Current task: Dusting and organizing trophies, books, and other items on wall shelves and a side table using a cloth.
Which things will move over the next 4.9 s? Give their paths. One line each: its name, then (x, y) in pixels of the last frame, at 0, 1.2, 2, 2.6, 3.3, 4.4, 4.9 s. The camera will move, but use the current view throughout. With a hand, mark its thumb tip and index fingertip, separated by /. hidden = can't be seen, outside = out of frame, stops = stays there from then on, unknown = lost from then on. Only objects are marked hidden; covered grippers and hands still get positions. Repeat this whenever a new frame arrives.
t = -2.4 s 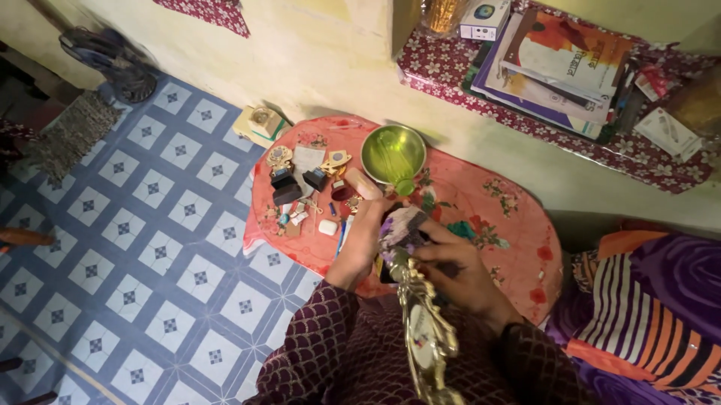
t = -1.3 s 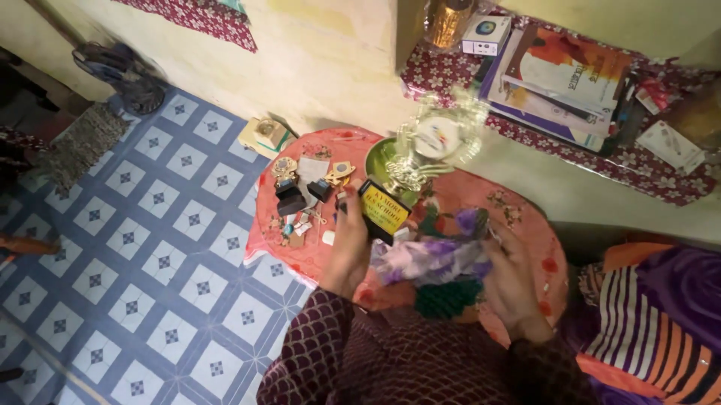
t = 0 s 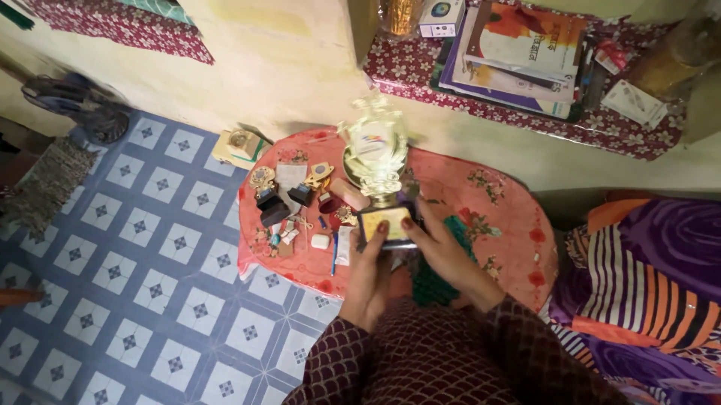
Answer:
gold trophy with black base: (379, 178) (401, 179) (416, 188) (431, 209) (439, 213) (438, 215) (393, 168)
purple and grey floral cloth: (412, 214) (434, 205) (430, 221) (455, 188) (450, 200) (469, 177) (424, 226)
left hand: (382, 226)/(373, 219) (411, 235)/(403, 216) (415, 242)/(405, 215) (425, 262)/(420, 229) (425, 263)/(421, 230) (418, 267)/(414, 232) (387, 228)/(382, 203)
right hand: (407, 219)/(403, 190) (429, 227)/(426, 209) (436, 249)/(432, 233) (465, 198)/(447, 181) (458, 233)/(451, 211) (466, 209)/(454, 190) (410, 241)/(418, 184)

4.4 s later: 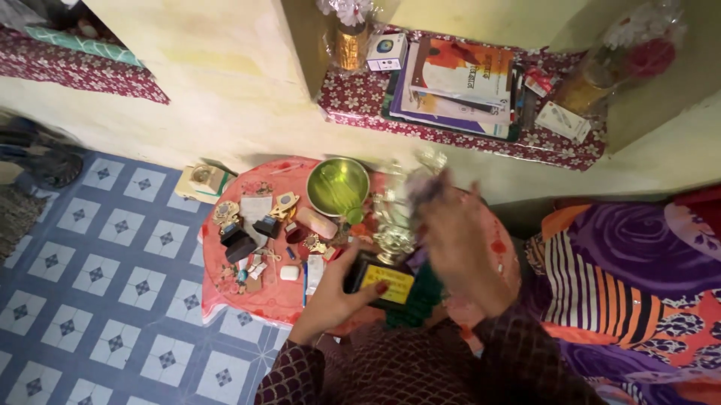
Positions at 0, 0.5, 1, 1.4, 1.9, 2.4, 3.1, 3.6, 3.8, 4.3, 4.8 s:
gold trophy with black base: (398, 231) (347, 190) (334, 201) (332, 195) (331, 212) (337, 230) (327, 184) outside outside outside outside
purple and grey floral cloth: (422, 194) (384, 242) (374, 281) (410, 233) (362, 218) (382, 238) (407, 255) (491, 161) (549, 82) (569, 15) (555, 16)
left hand: (382, 282)/(377, 249) (351, 247)/(344, 223) (343, 251)/(342, 231) (370, 233)/(363, 214) (346, 214)/(365, 213) (320, 218)/(344, 212) (355, 216)/(343, 206) (454, 16)/outside outside outside outside
right hand: (423, 223)/(410, 206) (370, 257)/(376, 203) (359, 260)/(369, 226) (387, 217)/(411, 223) (358, 254)/(356, 222) (395, 229)/(393, 209) (439, 205)/(431, 181) (500, 66)/(521, 27) outside outside outside

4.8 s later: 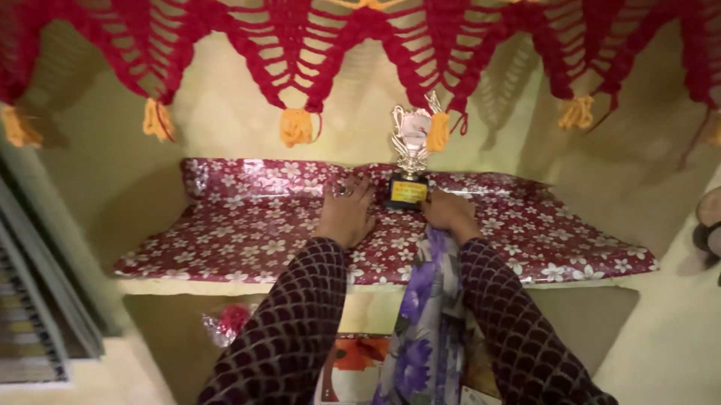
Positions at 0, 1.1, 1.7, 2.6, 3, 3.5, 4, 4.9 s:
gold trophy with black base: (412, 153) (408, 213) (429, 167) (423, 169) stops
purple and grey floral cloth: (421, 321) (434, 328) (433, 308) (496, 322) (492, 316) (485, 315) (491, 318) (491, 315)
maroon floral shelf liner: (383, 227) (383, 227) (364, 230) (368, 232) (366, 231) (365, 230) (375, 230) (384, 231)
left hand: (375, 221)/(370, 187) (395, 220)/(391, 173) (370, 206)/(354, 173) (382, 219)/(375, 187) (377, 217)/(368, 186) (373, 215)/(362, 184) (362, 208)/(341, 179) (365, 209)/(342, 183)
right hand: (420, 201)/(432, 200) (408, 205)/(406, 173) (426, 200)/(449, 204) (520, 203)/(526, 158) (512, 203)/(524, 157) (507, 202)/(517, 157) (506, 204)/(518, 161) (488, 210)/(523, 170)

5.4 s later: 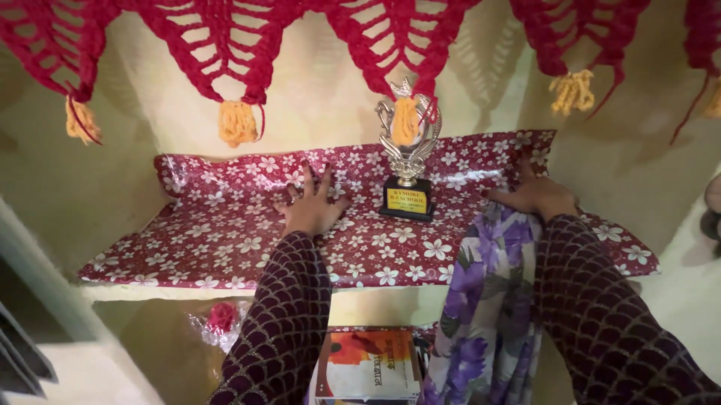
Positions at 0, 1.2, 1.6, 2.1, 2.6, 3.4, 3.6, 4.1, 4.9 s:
maroon floral shelf liner: (364, 219) (356, 216) (363, 217) (347, 221) stops
left hand: (350, 197)/(328, 167) (327, 186)/(312, 168) (315, 206)/(298, 180) (304, 206)/(285, 178) (294, 203)/(277, 179) stops
right hand: (487, 195)/(527, 154) (488, 196)/(518, 160) (487, 194)/(514, 153) (483, 197)/(518, 147) (480, 196)/(514, 148) (480, 195)/(514, 146) stops

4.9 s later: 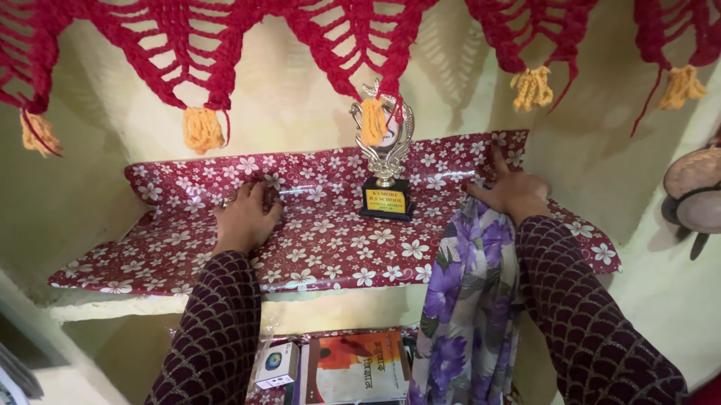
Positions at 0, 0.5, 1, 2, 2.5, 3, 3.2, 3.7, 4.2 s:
purple and grey floral cloth: (469, 304) (459, 318) outside outside outside outside outside outside outside
left hand: (278, 204)/(260, 183) (283, 201)/(268, 185) outside outside outside unknown
right hand: (465, 189)/(497, 140) (473, 193)/(476, 193) outside outside outside unknown

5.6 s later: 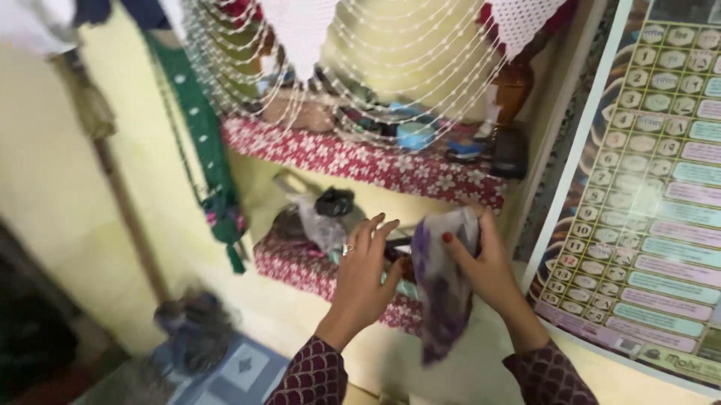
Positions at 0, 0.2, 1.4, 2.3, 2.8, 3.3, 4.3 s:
purple and grey floral cloth: (445, 279) (452, 290) (356, 274) outside outside outside outside
left hand: (403, 262)/(393, 222) (405, 248)/(397, 208) (350, 228)/(354, 213) (434, 388)/(435, 371) (443, 401)/(443, 380) outside outside
right hand: (447, 235)/(462, 204) (444, 225)/(447, 204) (410, 208)/(425, 174) (473, 400)/(475, 387) outside outside outside

